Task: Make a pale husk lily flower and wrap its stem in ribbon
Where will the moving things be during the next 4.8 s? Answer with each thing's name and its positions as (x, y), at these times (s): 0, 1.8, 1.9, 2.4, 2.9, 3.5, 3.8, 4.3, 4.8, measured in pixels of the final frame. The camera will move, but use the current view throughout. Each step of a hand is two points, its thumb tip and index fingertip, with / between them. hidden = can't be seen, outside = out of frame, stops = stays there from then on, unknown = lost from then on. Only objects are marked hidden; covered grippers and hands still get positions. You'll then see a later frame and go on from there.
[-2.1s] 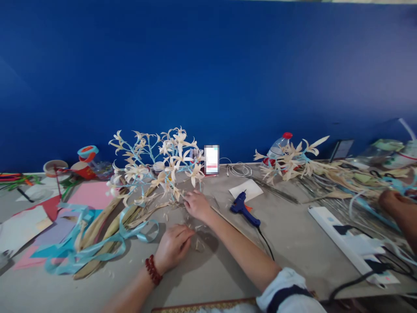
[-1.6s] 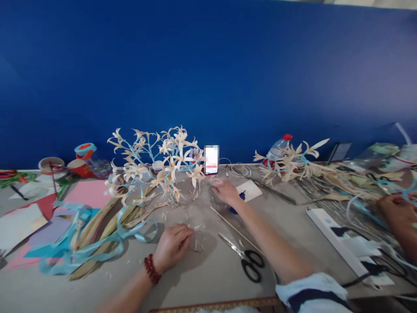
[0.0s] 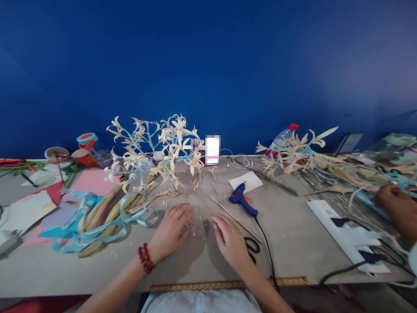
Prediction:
narrow twisted husk leaf: (155, 197) (155, 197) (155, 197) (155, 197) (158, 197) (174, 221) (202, 230) (205, 233) (201, 222)
right hand: (218, 226)/(208, 218) (199, 233)/(195, 231) (196, 231)/(189, 224) (251, 206)/(241, 201) (222, 224)/(218, 218) (202, 235)/(197, 227) (204, 226)/(204, 228) (212, 220)/(215, 226) (205, 223)/(206, 226)

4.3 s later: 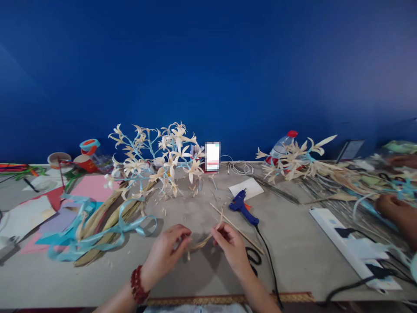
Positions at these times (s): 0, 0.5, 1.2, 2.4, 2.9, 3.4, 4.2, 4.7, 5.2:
narrow twisted husk leaf: (203, 243) (200, 232) (205, 232) (204, 241) (203, 238) (209, 233) (199, 241) (199, 240) (167, 269)
left hand: (189, 239)/(193, 236) (202, 236)/(201, 240) (202, 230)/(202, 236) (205, 236)/(201, 240) (204, 234)/(201, 238) (199, 242)/(204, 244) (197, 239)/(198, 237) (201, 243)/(198, 245) (162, 239)/(163, 239)
right hand: (212, 229)/(215, 236) (205, 232)/(206, 235) (208, 231)/(209, 236) (207, 237)/(211, 242) (206, 239)/(212, 245) (207, 243)/(207, 247) (203, 242)/(206, 250) (203, 245)/(208, 250) (198, 252)/(203, 258)

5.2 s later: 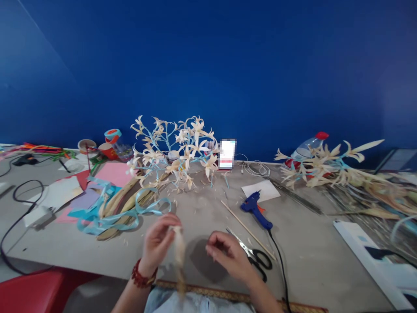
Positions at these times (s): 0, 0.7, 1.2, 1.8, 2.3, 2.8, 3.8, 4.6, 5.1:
large layered corn husk: (121, 198) (119, 199) (94, 200) (35, 202) (169, 206) (253, 223) (257, 254) (259, 247) (262, 250)
left hand: (175, 228)/(175, 228) (104, 209)/(99, 212) unknown
right hand: (207, 246)/(212, 252) (209, 238)/(212, 248) (212, 238)/(216, 248) (212, 238)/(216, 249) (212, 255)/(212, 232) (238, 246)/(232, 239) (255, 257)/(257, 256) (270, 261)/(264, 266) (278, 264)/(267, 269)

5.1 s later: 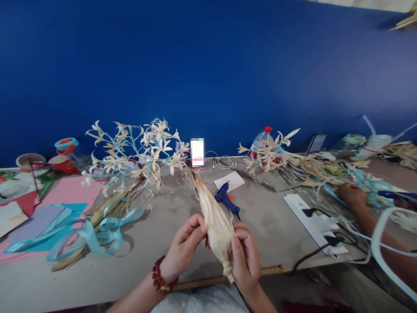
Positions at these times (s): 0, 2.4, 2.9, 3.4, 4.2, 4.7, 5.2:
large layered corn husk: (216, 226) hidden (90, 197) (91, 193) stops
broad pale husk leaf: hidden (232, 208) (220, 220) (198, 236) (173, 241) (173, 243) (168, 252)
black-handled scissors: (220, 236) (220, 236) (220, 236) (220, 236) (223, 238) (215, 240) (211, 247)
right hand: (236, 237)/(229, 244) (229, 217)/(216, 229) (215, 224)/(211, 237) (197, 221)/(197, 234) (232, 247)/(230, 243) (215, 250)/(222, 245) (205, 257)/(217, 251)

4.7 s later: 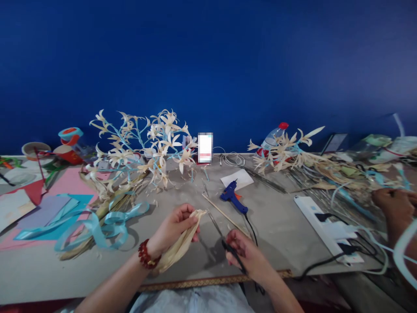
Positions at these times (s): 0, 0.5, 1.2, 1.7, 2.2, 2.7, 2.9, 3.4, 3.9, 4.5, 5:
broad pale husk leaf: (180, 244) (176, 254) (175, 253) (176, 250) (206, 230) (207, 215) (202, 210) (203, 215) (203, 218) (200, 216) (188, 217)
black-handled scissors: (225, 243) (221, 252) (227, 257) (239, 236) (218, 233) (217, 235) (217, 239) (221, 248) stops
left hand: (199, 216)/(195, 217) (207, 228)/(199, 229) (213, 240)/(207, 238) (195, 218)/(196, 215) (184, 205)/(179, 201) (189, 214)/(186, 210) (194, 218)/(192, 216) (202, 223)/(199, 225) (204, 228)/(203, 222) (206, 229)/(202, 227) (193, 229)/(189, 228)
right hand: (224, 252)/(230, 248) (213, 260)/(226, 254) (218, 264)/(231, 260) (228, 241)/(234, 240) (216, 234)/(222, 234) (223, 242)/(222, 234) (215, 234)/(215, 219) (208, 225)/(209, 230) (210, 226)/(211, 236) (207, 231)/(209, 238) (292, 209)/(291, 211)

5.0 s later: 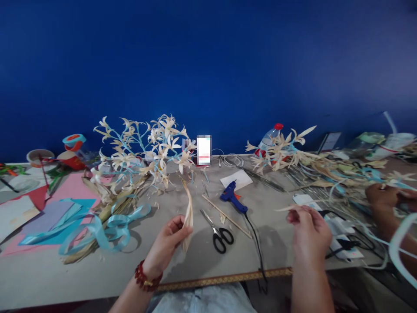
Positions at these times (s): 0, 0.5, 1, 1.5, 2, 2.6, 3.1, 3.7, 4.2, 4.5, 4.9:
broad pale husk leaf: (189, 216) (197, 214) (194, 218) (196, 218) (195, 216) (111, 226) (130, 204) (138, 200) stops
thin husk strip: (290, 209) (165, 244) hidden hidden hidden hidden hidden hidden hidden hidden hidden
thin husk strip: hidden hidden hidden hidden hidden (257, 199) (219, 213) (199, 206) (208, 205) (218, 209) (215, 208)
thin wooden stick: (226, 217) (226, 217) (226, 217) (226, 217) (226, 217) (226, 217) (226, 217) (225, 214) (220, 210) (197, 221) (197, 222)
left hand: (194, 227)/(190, 227) (195, 223)/(195, 227) (198, 223)/(195, 226) (200, 226)/(198, 228) (202, 229)/(198, 232) (116, 242)/(115, 243) (137, 213)/(134, 210) (196, 226)/(194, 233) (194, 222)/(192, 220) (198, 224)/(195, 224) (195, 226)/(195, 233)
right hand: (290, 206)/(290, 208) (197, 242)/(191, 233) (200, 231)/(203, 233) (203, 231)/(205, 235) (206, 232)/(207, 236) (252, 209)/(252, 215) (218, 221)/(219, 229) (228, 218)/(226, 219) (225, 218)/(221, 210) (200, 223)/(203, 234) (199, 223)/(200, 235)

